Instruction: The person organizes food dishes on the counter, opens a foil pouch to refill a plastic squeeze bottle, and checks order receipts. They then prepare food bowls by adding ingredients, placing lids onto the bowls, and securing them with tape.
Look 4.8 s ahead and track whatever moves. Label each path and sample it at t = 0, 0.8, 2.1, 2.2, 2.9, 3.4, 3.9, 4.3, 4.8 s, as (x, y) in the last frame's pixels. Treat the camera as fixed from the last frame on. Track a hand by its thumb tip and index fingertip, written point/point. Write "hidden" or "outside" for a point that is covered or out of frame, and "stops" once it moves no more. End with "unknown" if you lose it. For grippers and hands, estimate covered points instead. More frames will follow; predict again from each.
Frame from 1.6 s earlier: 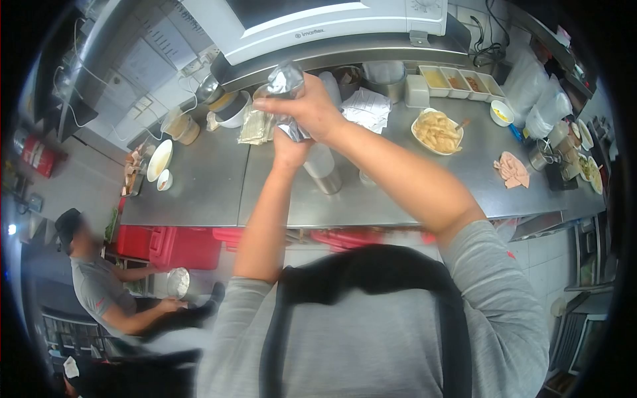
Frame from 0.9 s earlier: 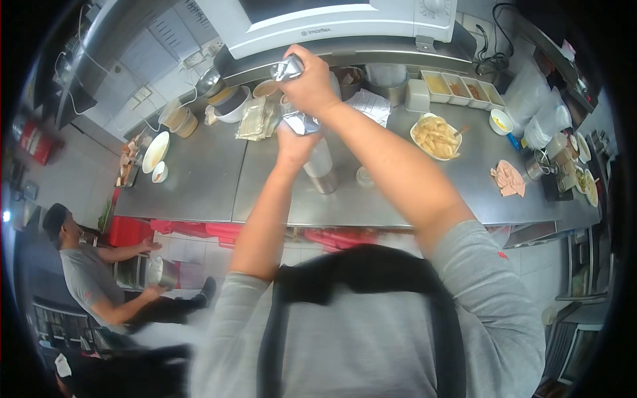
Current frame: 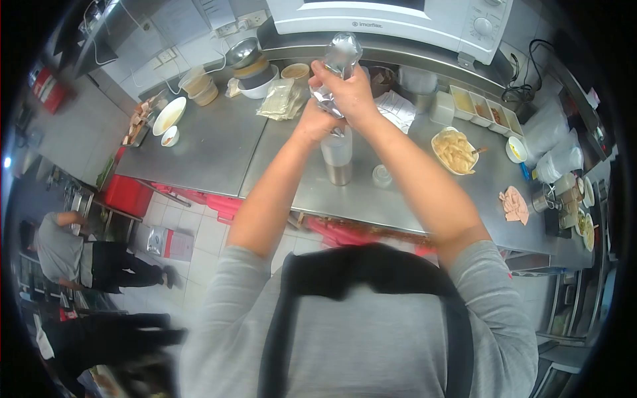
silver foil pouch: (336, 70) (317, 71) (318, 68) (315, 70) (315, 116) (254, 314) outside hidden hidden
clear squeeze bottle cap: (382, 176) (382, 176) (382, 176) (382, 176) (382, 176) (382, 176) (382, 176) (382, 176) (374, 126)
left hand: (352, 123)/(346, 94) (351, 110)/(340, 89) (354, 108)/(342, 91) (353, 108)/(342, 91) (271, 147)/(253, 119) (320, 327)/(275, 310) outside (267, 341)/(273, 336) (307, 230)/(282, 211)
right hand: (313, 65)/(318, 64) (303, 99)/(332, 49) (310, 87)/(320, 68) (309, 90)/(318, 70) (317, 136)/(305, 106) (283, 328)/(271, 342) (289, 384)/(262, 397) (329, 296)/(313, 287) (374, 142)/(370, 112)

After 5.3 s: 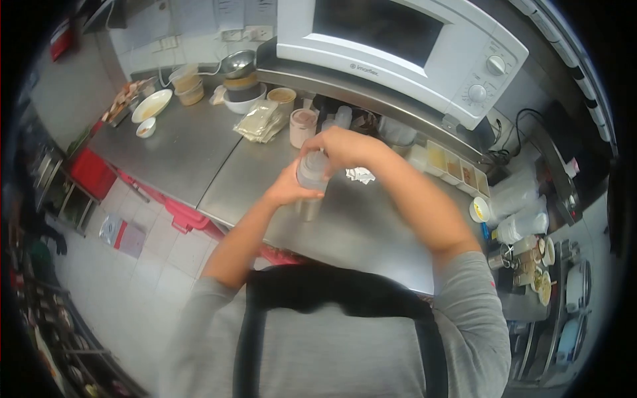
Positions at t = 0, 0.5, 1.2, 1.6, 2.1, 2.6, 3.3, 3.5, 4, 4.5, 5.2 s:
translucent squeeze bottle with brown sauce: (312, 185) (313, 159) (390, 249) (463, 380) (513, 347) (579, 280) hidden hidden hidden hidden hidden
clear squeeze bottle cap: (315, 164) (318, 152) (393, 239) (458, 365) (512, 341) (589, 288) hidden hidden hidden hidden hidden
pink cloth: (469, 262) (469, 262) (469, 262) (469, 262) (469, 262) (469, 262) (469, 262) (469, 255) (470, 240) (377, 231) (221, 210)
left hand: (322, 193)/(313, 155) (326, 180)/(313, 149) (389, 268)/(404, 236) (434, 374)/(466, 365) (504, 359)/(520, 341) (528, 287)/(538, 273) (499, 280)/(496, 266) (478, 258)/(473, 245) (472, 251)/(475, 234) unknown
right hand: (331, 176)/(309, 157) (303, 178)/(326, 153) (360, 309)/(403, 278) (458, 397)/(473, 374) (514, 346)/(523, 336) (590, 284)/(593, 279) (538, 197)/(536, 192) (551, 199)/(548, 193) (584, 257)/(583, 253) unknown

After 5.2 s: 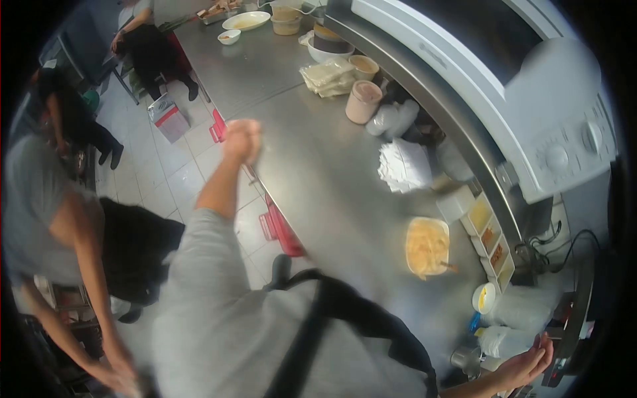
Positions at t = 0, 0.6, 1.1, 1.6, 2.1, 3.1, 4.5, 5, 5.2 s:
pink cloth: (245, 134) (276, 94) (176, 126) (281, 171) (295, 191) (309, 117) stops
white square dish of fried pieces: (428, 247) (428, 247) (428, 247) (428, 247) (439, 280) (448, 296) stops
left hand: (249, 125)/(248, 129) (283, 90)/(283, 80) (174, 105)/(175, 104) (266, 130)/(269, 113) (309, 198)/(312, 186) (379, 313)/(396, 300) (383, 320)/(394, 314) (377, 319)/(390, 315) (377, 317)/(388, 310)
right hand: (544, 352)/(551, 339) (473, 201)/(479, 191) (471, 228)/(472, 232) (444, 273)/(445, 267) (446, 300)/(446, 295) unknown

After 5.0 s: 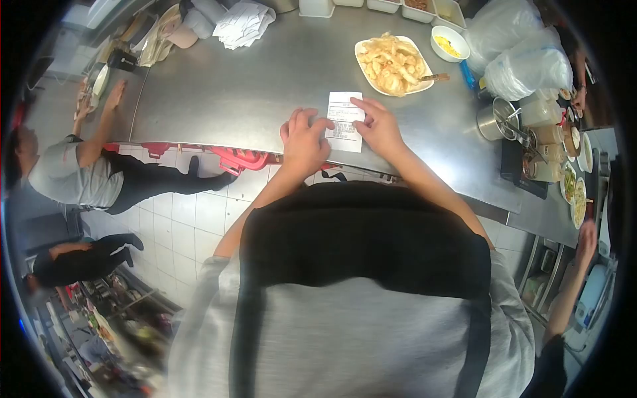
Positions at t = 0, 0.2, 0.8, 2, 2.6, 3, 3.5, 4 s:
white paper bowl of food: hidden hidden hidden hidden (141, 113) (174, 82) (246, 63) (326, 77)
left hand: (322, 142)/(329, 127) (318, 140)/(320, 124) (321, 144)/(321, 131) (328, 134)/(317, 114) (316, 129)/(308, 117) (177, 107)/(166, 95) (210, 103)/(209, 85) (230, 109)/(227, 94)

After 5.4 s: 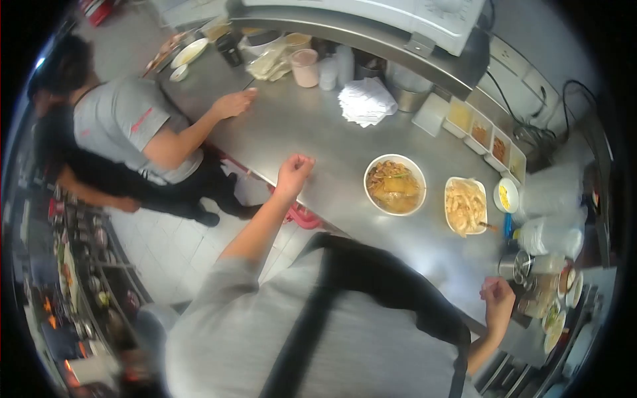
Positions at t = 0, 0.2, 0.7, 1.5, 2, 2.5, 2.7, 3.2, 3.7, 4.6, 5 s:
white paper bowl of food: (394, 185) (394, 185) (365, 172) (392, 186) (392, 186) (392, 186) (388, 187) (376, 196) (373, 186) (380, 177) (383, 181)
blue cloth: hidden hidden hidden (575, 303) (520, 283) (422, 218) (412, 206) (401, 173) (397, 199) (401, 203) (395, 206)
left hand: (315, 165)/(311, 165) (349, 201)/(348, 166) (366, 221)/(356, 183) (358, 316)/(335, 302) (348, 287)/(339, 265) (357, 237)/(335, 192) (381, 235)/(355, 176) (388, 227)/(352, 177) (382, 227)/(349, 177) (364, 216)/(312, 190) (97, 304)/(88, 319)
right hand: (485, 287)/(486, 281) (492, 297)/(496, 291) (531, 362)/(534, 363) (578, 317)/(579, 312) (540, 288)/(538, 285) (427, 202)/(424, 195) (424, 183)/(411, 175) (425, 168)/(392, 163) (412, 164)/(391, 163) (427, 192)/(419, 176) (398, 200)/(409, 180)

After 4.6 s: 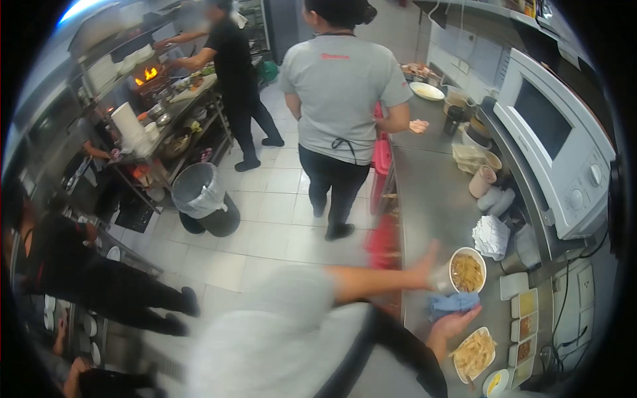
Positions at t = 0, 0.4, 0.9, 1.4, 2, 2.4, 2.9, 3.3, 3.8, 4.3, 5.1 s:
white paper bowl of food: (465, 272) (464, 275) (464, 275) (464, 275) (464, 275) (460, 269) (449, 270) (451, 276) (455, 275) (460, 283) (473, 277)
blue cloth: (454, 303) (445, 306) (389, 303) (404, 295) (452, 330) (456, 301) (464, 287) (468, 290) (467, 292) (456, 314) (458, 310)
left hand: (432, 285)/(428, 237) (286, 108)/(245, 103) (365, 279)/(372, 281) (389, 322)/(407, 296) (410, 283)/(423, 244) (440, 293)/(462, 245) (441, 293)/(449, 243) (427, 291)/(441, 245) (440, 295)/(453, 256) (448, 306)/(455, 260) (355, 285)/(362, 272)
right hand: (474, 310)/(477, 301) (450, 304)/(468, 300) (408, 288)/(408, 282) (408, 280)/(392, 270) (473, 313)/(470, 301) (477, 283)/(473, 270) (471, 272)/(462, 261) (477, 275)/(466, 265) (476, 285)/(471, 277) (467, 304)/(463, 294) (470, 322)/(480, 310)

